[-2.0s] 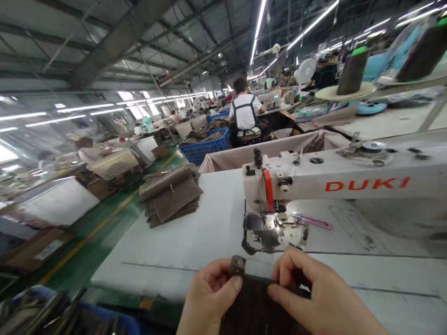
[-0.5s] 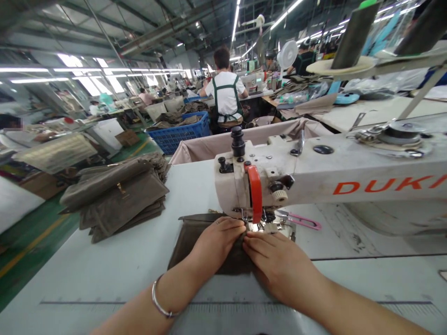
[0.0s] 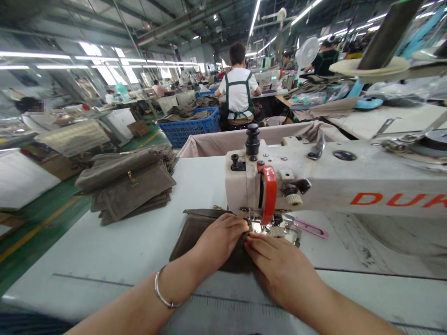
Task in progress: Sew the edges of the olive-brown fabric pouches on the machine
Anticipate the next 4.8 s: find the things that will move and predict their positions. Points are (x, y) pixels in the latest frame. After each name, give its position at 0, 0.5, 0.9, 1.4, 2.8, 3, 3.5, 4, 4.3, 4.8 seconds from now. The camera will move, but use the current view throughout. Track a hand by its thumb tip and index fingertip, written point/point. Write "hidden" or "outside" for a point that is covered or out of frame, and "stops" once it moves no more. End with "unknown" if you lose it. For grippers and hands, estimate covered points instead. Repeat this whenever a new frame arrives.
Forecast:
olive-brown fabric pouch: (212, 241) (215, 241) (214, 238) (215, 240) (217, 229) (217, 229) (217, 229) (216, 227) (217, 214) (217, 205)
left hand: (244, 234)/(252, 231) (242, 278)/(253, 246) (235, 251)/(250, 245) (239, 252)/(252, 241) (245, 258)/(256, 254) (246, 254)/(254, 252) (246, 256)/(255, 257) (247, 257)/(256, 258) (248, 240)/(253, 241) (245, 224)/(249, 224)
right hand: (255, 261)/(243, 246) (291, 251)/(273, 237) (272, 252)/(269, 253) (266, 268)/(252, 249) (268, 264)/(259, 266) (269, 265)/(259, 265) (272, 268)/(262, 269) (271, 269)/(250, 260) (267, 256)/(251, 244) (264, 250)/(253, 237)

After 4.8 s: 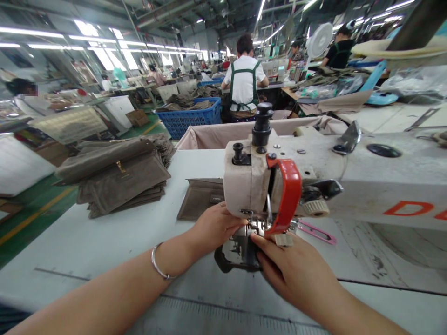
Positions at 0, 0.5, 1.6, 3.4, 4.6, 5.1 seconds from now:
olive-brown fabric pouch: (214, 202) (226, 285) (227, 275) (225, 259) (223, 237) (220, 211)
left hand: (244, 224)/(248, 223) (246, 252)/(253, 241) (207, 250)/(220, 252) (250, 326)/(263, 326) (246, 279)/(253, 281) (247, 242)/(251, 243)
right hand: (264, 254)/(252, 238) (270, 258)/(251, 242) (252, 260)/(254, 255) unknown

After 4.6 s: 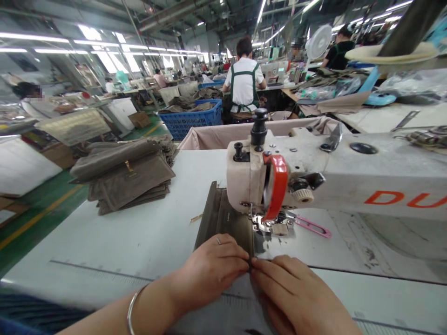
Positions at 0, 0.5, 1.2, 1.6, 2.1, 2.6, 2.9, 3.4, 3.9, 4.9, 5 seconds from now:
olive-brown fabric pouch: (225, 231) (222, 208) (221, 194) (218, 199) (215, 252) (215, 255) (215, 244) (216, 221) (218, 205) (218, 217) (218, 218)
left hand: (247, 269)/(254, 270) (248, 236)/(252, 238) (246, 218)/(249, 219) (244, 221)/(251, 221) (237, 302)/(246, 261) (249, 293)/(262, 269) (248, 282)/(261, 260) (245, 246)/(254, 234) (237, 233)/(245, 231) (244, 232)/(250, 230) (243, 233)/(249, 229)
right hand: (269, 291)/(250, 276) (266, 258)/(251, 241) (263, 247)/(253, 231) (263, 246)/(253, 232) (270, 258)/(254, 253) (274, 266)/(257, 264) (271, 264)/(253, 257) (268, 250)/(252, 233) (275, 234)/(273, 236) (266, 239)/(260, 238) (266, 239)/(261, 238)

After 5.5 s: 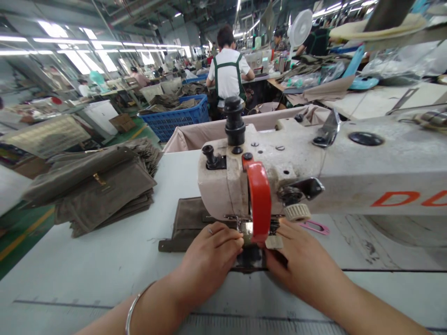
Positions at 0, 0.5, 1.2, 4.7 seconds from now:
olive-brown fabric pouch: (208, 225) (206, 221) (207, 216) hidden
olive-brown fabric pouch: (93, 181) (93, 181) (93, 181) outside
left hand: (243, 248)/(249, 244) (243, 238)/(248, 240) (242, 230)/(246, 229) unknown
right hand: (266, 244)/(261, 249) (258, 245)/(245, 241) (258, 236)/(250, 239) outside

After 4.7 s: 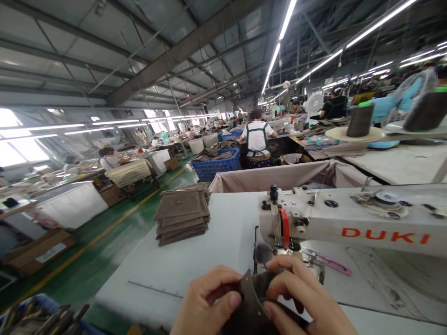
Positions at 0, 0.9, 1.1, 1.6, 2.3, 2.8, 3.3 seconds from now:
olive-brown fabric pouch: (253, 307) (257, 323) (257, 325) (226, 328) (247, 266) stops
left hand: (246, 308)/(250, 289) (246, 302)/(242, 297) (246, 300)/(243, 300) (251, 294)/(250, 297) (271, 262)/(278, 258) stops
right hand: (277, 304)/(273, 306) (279, 310)/(288, 327) (278, 310)/(286, 326) outside (288, 284)/(275, 271) (288, 291)/(274, 275) (286, 288)/(274, 275)

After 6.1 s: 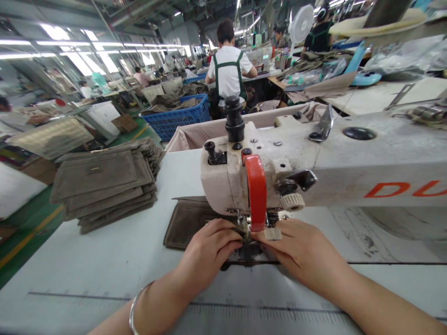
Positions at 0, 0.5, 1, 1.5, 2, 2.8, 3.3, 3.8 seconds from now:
olive-brown fabric pouch: (206, 226) (206, 227) (206, 230) (206, 229) (207, 230) (206, 210) (206, 201) (220, 288)
left hand: (238, 241)/(244, 239) (240, 243)/(245, 241) (240, 254)/(239, 256) (243, 255)/(252, 249) (245, 262)/(256, 254) (241, 237)/(249, 236) (238, 219)/(243, 220) (239, 243)/(249, 237)
right hand: (267, 242)/(257, 245) (264, 243)/(248, 241) (283, 231)/(270, 227) (264, 266)/(255, 263) (268, 266)/(259, 266) (264, 250)/(248, 237) (262, 248)/(248, 233) (269, 251)/(248, 239)

